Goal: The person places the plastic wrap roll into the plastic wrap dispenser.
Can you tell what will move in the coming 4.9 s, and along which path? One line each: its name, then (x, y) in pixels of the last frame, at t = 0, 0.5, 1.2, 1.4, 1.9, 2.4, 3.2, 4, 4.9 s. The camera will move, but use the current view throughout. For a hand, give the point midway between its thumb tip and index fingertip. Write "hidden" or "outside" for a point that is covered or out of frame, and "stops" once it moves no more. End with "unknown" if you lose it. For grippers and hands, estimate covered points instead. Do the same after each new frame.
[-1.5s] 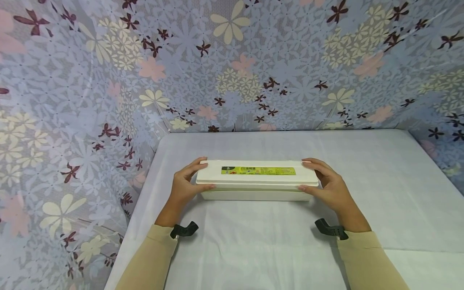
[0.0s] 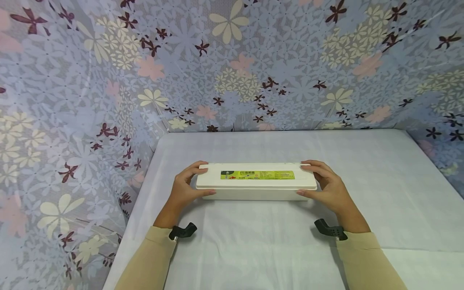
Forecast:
left hand: (217, 181) (218, 184) (218, 183) (218, 182) (219, 183) (219, 183) (216, 175) (213, 174) (212, 171)

